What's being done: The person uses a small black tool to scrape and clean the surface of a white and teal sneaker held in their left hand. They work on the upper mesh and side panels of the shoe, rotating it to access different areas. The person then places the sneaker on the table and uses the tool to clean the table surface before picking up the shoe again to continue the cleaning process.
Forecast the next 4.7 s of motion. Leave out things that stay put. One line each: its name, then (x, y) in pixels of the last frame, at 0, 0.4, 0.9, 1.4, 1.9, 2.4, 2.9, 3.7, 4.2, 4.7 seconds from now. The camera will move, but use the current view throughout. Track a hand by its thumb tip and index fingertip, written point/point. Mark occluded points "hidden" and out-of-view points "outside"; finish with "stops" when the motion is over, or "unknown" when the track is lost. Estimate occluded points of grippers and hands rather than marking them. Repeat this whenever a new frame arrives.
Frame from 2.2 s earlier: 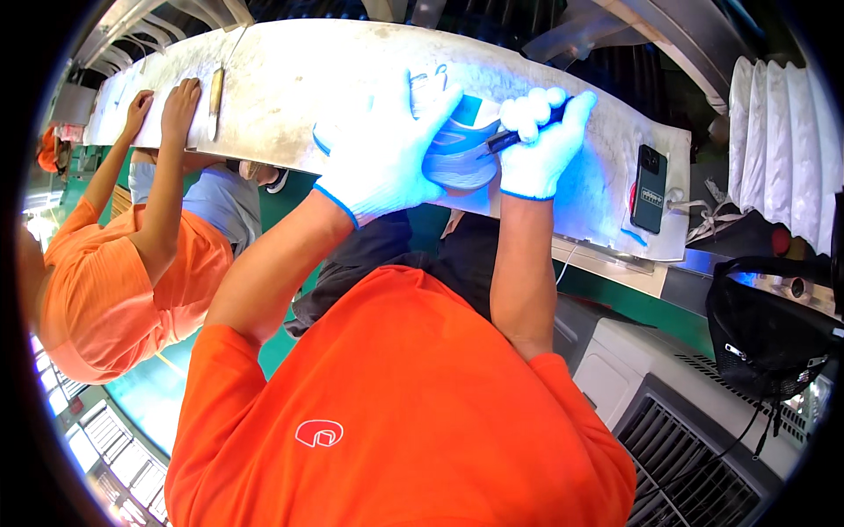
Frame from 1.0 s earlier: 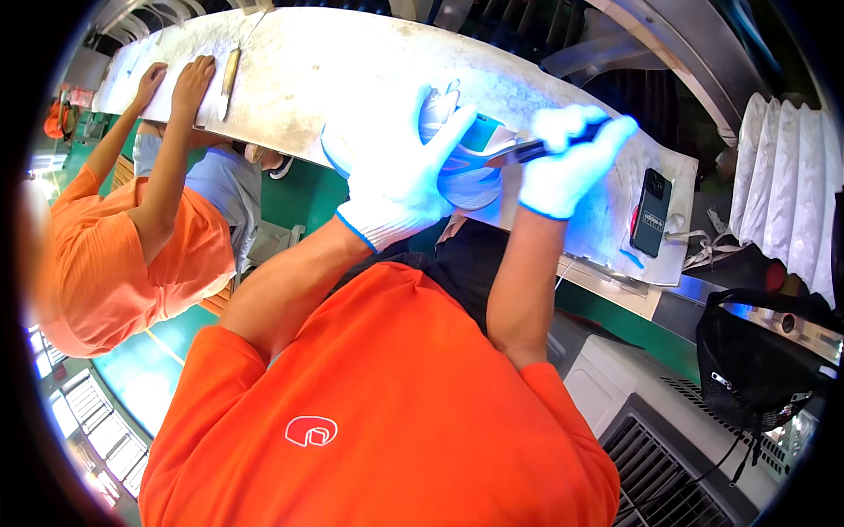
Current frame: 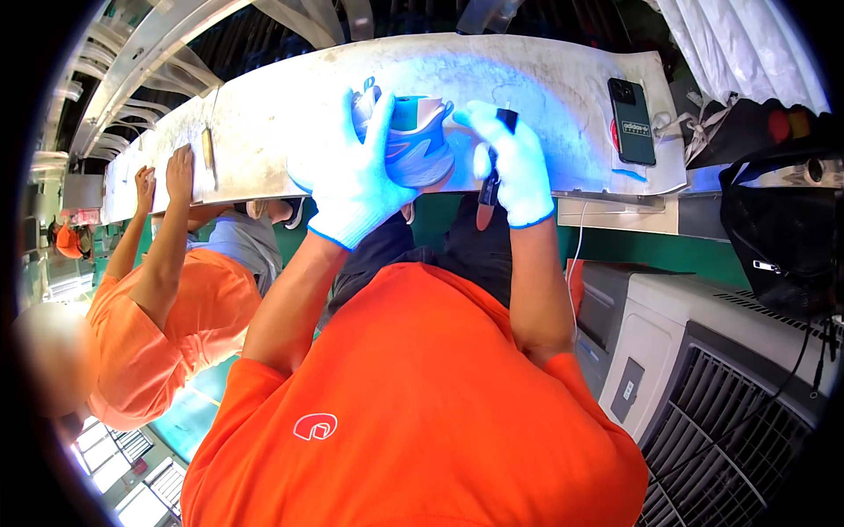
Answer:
black-handled scraping tool: (494, 169) (488, 173) (464, 153) (463, 149) (462, 161) (497, 118) (451, 91) (485, 177) (475, 163) (486, 105)
left hand: (420, 179)/(389, 95) (409, 186)/(388, 97) (417, 177)/(389, 112) (424, 169)/(395, 102) (417, 165)/(395, 106) (376, 185)/(389, 108) (378, 181)/(393, 119) (384, 191)/(411, 164) (383, 196)/(413, 162) (381, 185)/(410, 153)
right hand: (472, 118)/(463, 110) (449, 161)/(446, 135) (464, 97)/(452, 109) (460, 94)/(457, 108) (465, 111)/(460, 128) (543, 51)/(511, 81) (472, 20)/(443, 70) (444, 159)/(450, 145) (436, 148)/(441, 147) (486, 41)/(463, 75)

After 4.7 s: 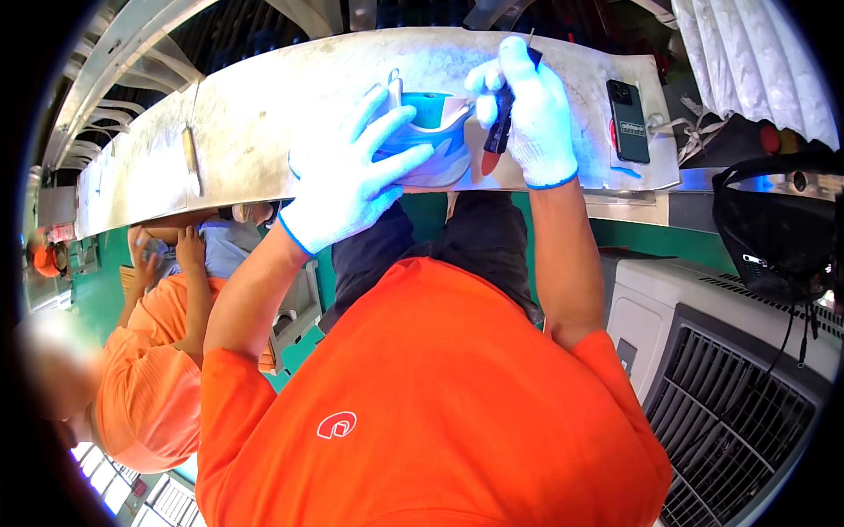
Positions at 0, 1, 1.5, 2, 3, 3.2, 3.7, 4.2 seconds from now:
black-handled scraping tool: (508, 108) (494, 128) (538, 135) (490, 172) (496, 187) (478, 203) (469, 208) (504, 157)
left hand: (390, 186)/(424, 154) (392, 178)/(421, 144) (391, 186)/(422, 156) (390, 193)/(428, 159) (421, 181)/(421, 165) (419, 182)/(419, 171) (424, 189)/(421, 178) (400, 194)/(404, 122)
right hand: (513, 45)/(484, 75) (533, 79)/(512, 110) (535, 85)/(524, 85) (458, 152)/(455, 152) (467, 154)/(463, 155) (449, 168)/(445, 167) (443, 172)/(443, 170) (506, 99)/(487, 104)

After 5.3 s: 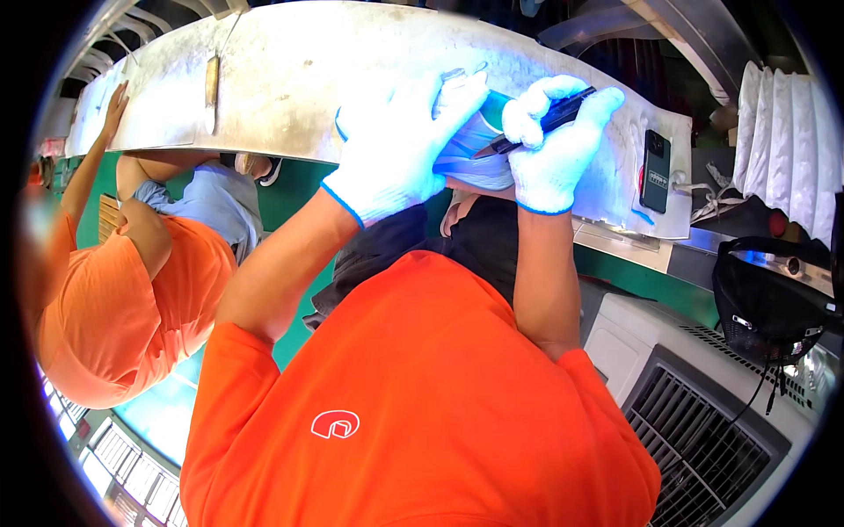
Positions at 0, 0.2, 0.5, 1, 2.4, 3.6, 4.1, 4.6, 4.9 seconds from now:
white and teal sneaker: (433, 134) (432, 137) (447, 135) (446, 135) (452, 135) (447, 140) (455, 134) (453, 134) (449, 140)
black-handled scraping tool: (534, 124) (538, 121) (548, 113) (513, 86) (513, 203) (505, 215) (546, 194) (540, 162) (537, 163)
left hand: (440, 156)/(488, 81) (455, 157)/(490, 86) (444, 160)/(484, 87) (442, 156)/(476, 96) (421, 180)/(482, 155) (423, 194)/(479, 172) (428, 180)/(485, 152) (425, 178)/(479, 149) (425, 184)/(472, 99)
right hand: (625, 98)/(555, 89) (621, 96)/(556, 98) (627, 74)/(573, 72) (532, 16)/(492, 44) (497, 165)/(492, 160) (493, 167)/(491, 175) (526, 148)/(523, 156) (504, 144)/(502, 124) (498, 151)/(507, 138)

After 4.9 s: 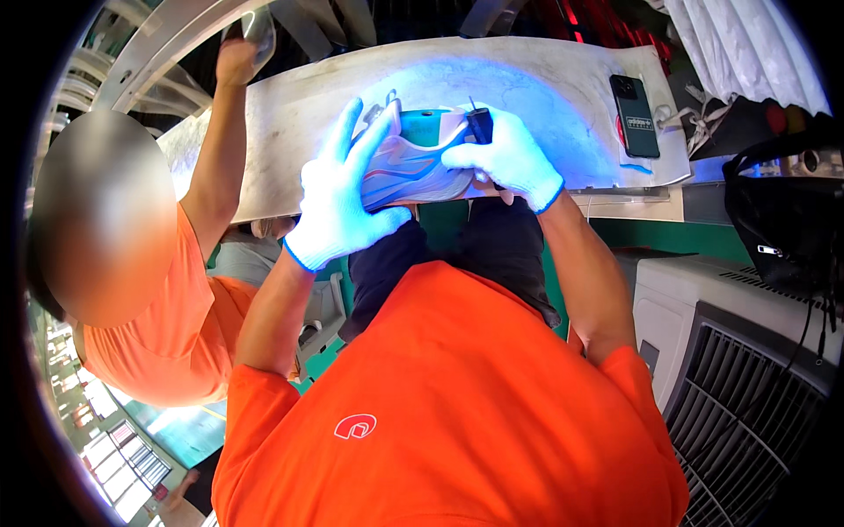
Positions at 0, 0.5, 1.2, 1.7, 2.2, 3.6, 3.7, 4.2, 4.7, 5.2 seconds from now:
black-handled scraping tool: (491, 154) (493, 159) (472, 156) (471, 172) (486, 174) (462, 175) (459, 174) (441, 167) (534, 132) (478, 93)
left hand: (391, 209)/(394, 123) (401, 202)/(396, 109) (407, 188)/(399, 100) (410, 191)/(404, 114) (406, 176)/(400, 98) (405, 198)/(372, 117) (406, 199)/(375, 117) (403, 201)/(374, 125) (406, 184)/(367, 107) (404, 180)/(364, 103)
right hand: (446, 157)/(455, 142) (452, 169)/(453, 128) (475, 97)/(450, 96) (450, 122)/(471, 95) (488, 105)/(491, 94) (461, 114)/(485, 104) (457, 113)/(484, 102) (421, 129)/(452, 104) (581, 81)/(546, 77) (518, 42)/(482, 43)

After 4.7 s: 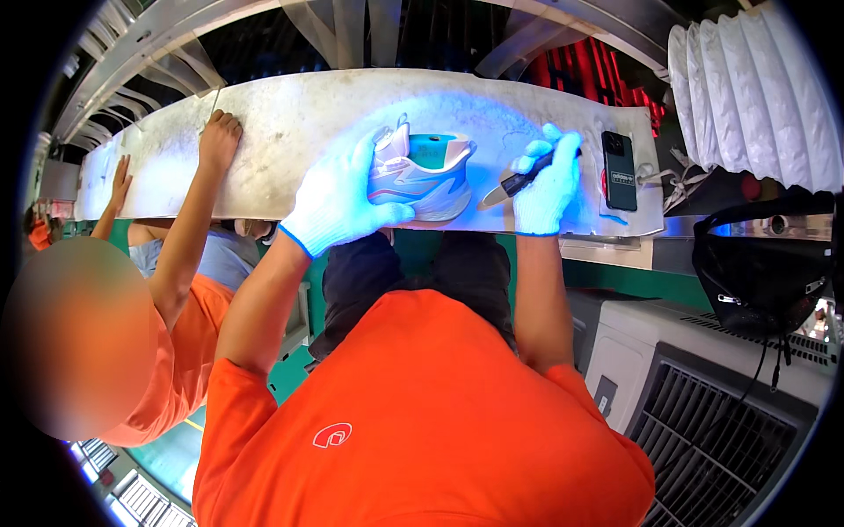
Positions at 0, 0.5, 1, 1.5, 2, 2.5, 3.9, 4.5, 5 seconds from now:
white and teal sneaker: (398, 182) (393, 179) (393, 176) (398, 191) (398, 199) (392, 191) (382, 178) (373, 195) (377, 191)
black-handled scraping tool: (527, 178) (484, 134) (506, 141) (472, 189) (475, 211) (460, 185) (446, 168) (440, 175) (436, 177)
left hand: (405, 211)/(378, 129) (403, 207)/(375, 124) (410, 200)/(378, 120) (413, 228)/(374, 147) (418, 234)/(377, 154) (415, 221)/(378, 149) (391, 216)/(366, 131) (362, 240)/(349, 166) (386, 230)/(362, 155)
right hand: (578, 137)/(547, 128) (529, 92)/(496, 87) (515, 88)/(499, 102) (468, 132)/(460, 148) (495, 154)/(484, 165) (442, 138)/(464, 116) (427, 116)/(447, 125) (421, 146)/(437, 138) (413, 151)/(430, 139)

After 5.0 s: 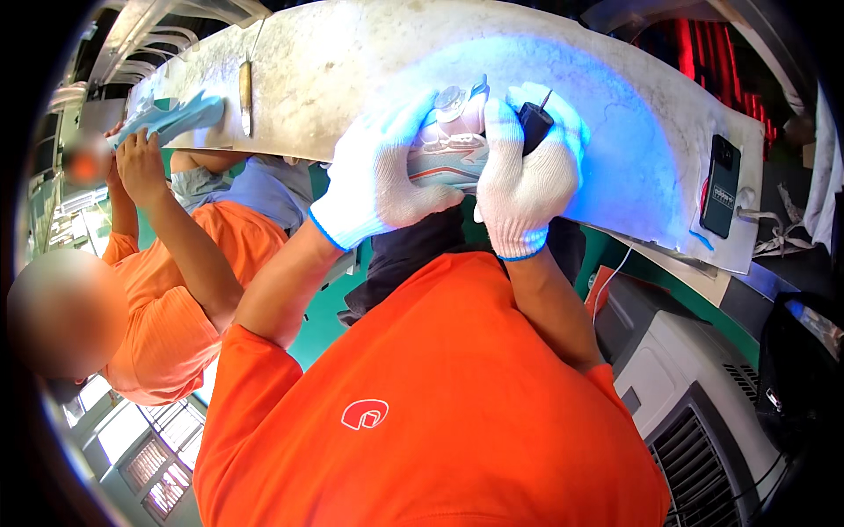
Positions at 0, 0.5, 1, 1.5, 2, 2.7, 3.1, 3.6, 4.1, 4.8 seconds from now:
white and teal sneaker: (442, 148) (476, 115) (464, 150) (467, 143) (453, 152) (454, 149) (441, 157) (428, 163) (423, 169) (434, 154)
black-handled scraping tool: (520, 145) (554, 142) (543, 175) (527, 173) (530, 163) (528, 165) (518, 165) (479, 128) (434, 78) (409, 54)
left hand: (447, 194)/(430, 99) (494, 163)/(470, 55) (499, 186)/(451, 113) (478, 182)/(475, 103) (497, 210)/(464, 151) (503, 208)/(464, 163) (473, 212)/(438, 185) (444, 217)/(448, 192) (444, 242)/(444, 211) (456, 215)/(452, 191)
right hand: (495, 106)/(519, 95) (582, 83)/(565, 76) (559, 119)/(543, 128) (542, 119)/(523, 113) (502, 122)/(487, 120) (499, 104)/(483, 115) (458, 114)/(452, 127) (425, 76)/(440, 89) (392, 34)/(408, 49) (363, 17)/(382, 35)

